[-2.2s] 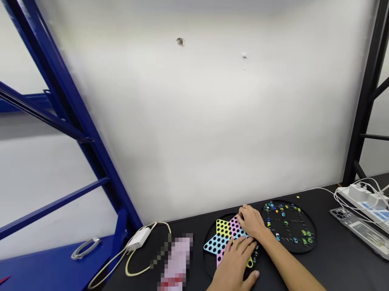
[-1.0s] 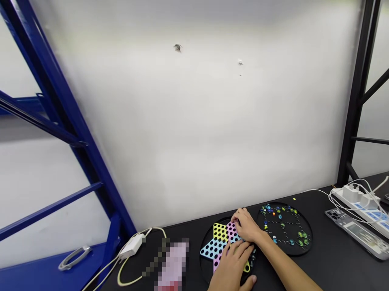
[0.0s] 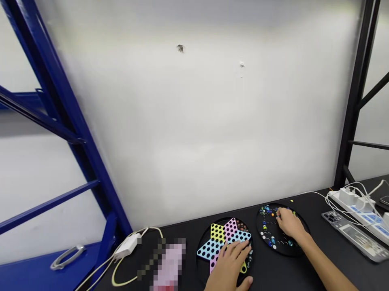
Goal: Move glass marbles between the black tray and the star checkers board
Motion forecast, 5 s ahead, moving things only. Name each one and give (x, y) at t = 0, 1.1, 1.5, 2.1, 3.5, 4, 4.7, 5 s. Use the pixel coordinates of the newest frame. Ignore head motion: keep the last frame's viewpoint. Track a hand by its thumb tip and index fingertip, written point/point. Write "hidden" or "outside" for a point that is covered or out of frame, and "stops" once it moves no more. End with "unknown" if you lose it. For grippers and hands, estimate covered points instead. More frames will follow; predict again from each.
left hand: (248, 281)/(254, 248) (248, 280)/(255, 247) (248, 281)/(254, 248) (248, 280)/(254, 248) (249, 280)/(255, 247) (248, 281)/(254, 249) (252, 274)/(253, 248) (248, 266)/(253, 248)
right hand: (279, 217)/(279, 218) (295, 250)/(292, 241) (279, 237)/(279, 235) (275, 248)/(278, 244) (268, 253)/(263, 248) (261, 221)/(264, 227) (265, 205)/(267, 211) (262, 209)/(263, 208)

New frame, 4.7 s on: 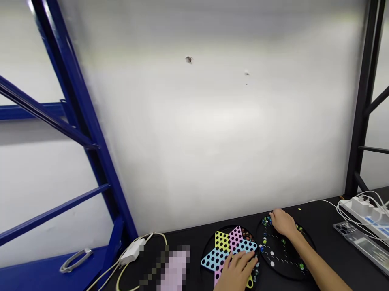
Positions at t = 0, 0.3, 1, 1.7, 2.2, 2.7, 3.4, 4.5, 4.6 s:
handful of light blue marbles: hidden hidden hidden hidden hidden (270, 225) hidden (256, 258) (256, 258)
left hand: (259, 289)/(260, 259) (255, 279)/(260, 259) outside/(259, 260) outside/(262, 260) outside/(256, 256) (241, 281)/(229, 243) (237, 265)/(230, 244) (236, 261)/(229, 245) (236, 262)/(229, 245)

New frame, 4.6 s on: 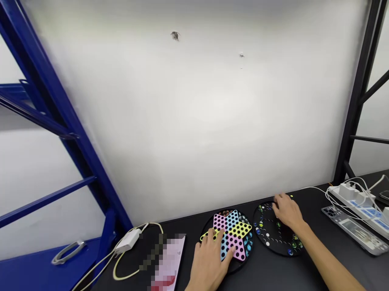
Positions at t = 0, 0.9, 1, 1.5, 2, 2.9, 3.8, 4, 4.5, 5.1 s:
right hand: (274, 204)/(275, 205) (277, 208)/(273, 204) (277, 208)/(272, 205) (274, 209)/(271, 209) (262, 218)/(257, 220) (259, 216)/(254, 214) (258, 206)/(256, 207) (263, 201)/(259, 205) (257, 226)/(255, 225) (258, 230)/(253, 222)

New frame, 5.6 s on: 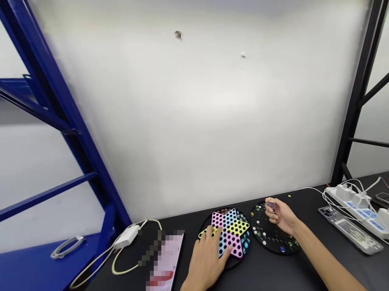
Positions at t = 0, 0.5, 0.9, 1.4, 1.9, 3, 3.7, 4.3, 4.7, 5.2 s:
handful of dark blue marbles: (272, 207) hidden hidden hidden (288, 212) hidden (220, 275) stops
left hand: (226, 244)/(221, 228) (226, 244)/(221, 228) (226, 245)/(221, 229) (226, 246)/(221, 228) (225, 246)/(221, 233) (215, 235)/(219, 241) (218, 241)/(220, 237) stops
right hand: (267, 201)/(266, 205) (281, 241)/(283, 249) (283, 214)/(291, 232) (289, 211)/(285, 207) (286, 196)/(287, 205) (220, 271)/(219, 266) (277, 207)/(277, 210) (284, 192)/(279, 200) (269, 215)/(274, 221) (274, 195)/(272, 206)

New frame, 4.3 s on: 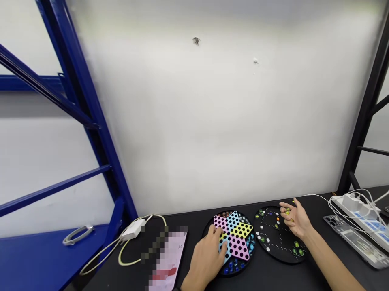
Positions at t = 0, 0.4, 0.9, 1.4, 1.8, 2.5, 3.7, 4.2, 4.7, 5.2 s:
handful of yellow marbles: (288, 213) (286, 214) (283, 217) (277, 213) (273, 210) hidden (281, 225) (264, 239) (245, 254) (223, 272)
left hand: (222, 241)/(223, 237) (223, 241)/(223, 236) (223, 241)/(223, 236) (221, 240)/(223, 236) (221, 240)/(223, 236) (223, 241)/(224, 236) (216, 244)/(213, 230) (204, 226)/(204, 238) (212, 226)/(210, 239) (213, 226)/(210, 241)
right hand: (289, 198)/(283, 204) (273, 219)/(278, 226) (279, 200)/(276, 210) (261, 215)/(259, 216) (270, 201)/(266, 210) (294, 241)/(296, 246) (273, 211)/(273, 223) (212, 255)/(215, 260) unknown

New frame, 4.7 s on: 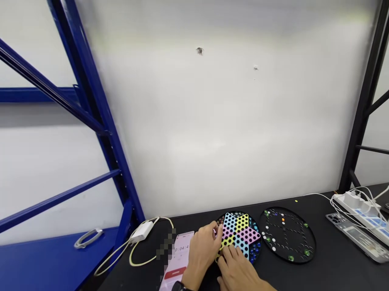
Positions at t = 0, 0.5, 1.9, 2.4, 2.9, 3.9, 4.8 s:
handful of yellow marbles: (252, 248) (232, 265) stops
left hand: (219, 225)/(217, 236) (220, 224)/(217, 239) (222, 226)/(222, 240) (222, 229)/(224, 242) (223, 228)/(224, 240) (211, 233)/(213, 239) (211, 222)/(214, 235)

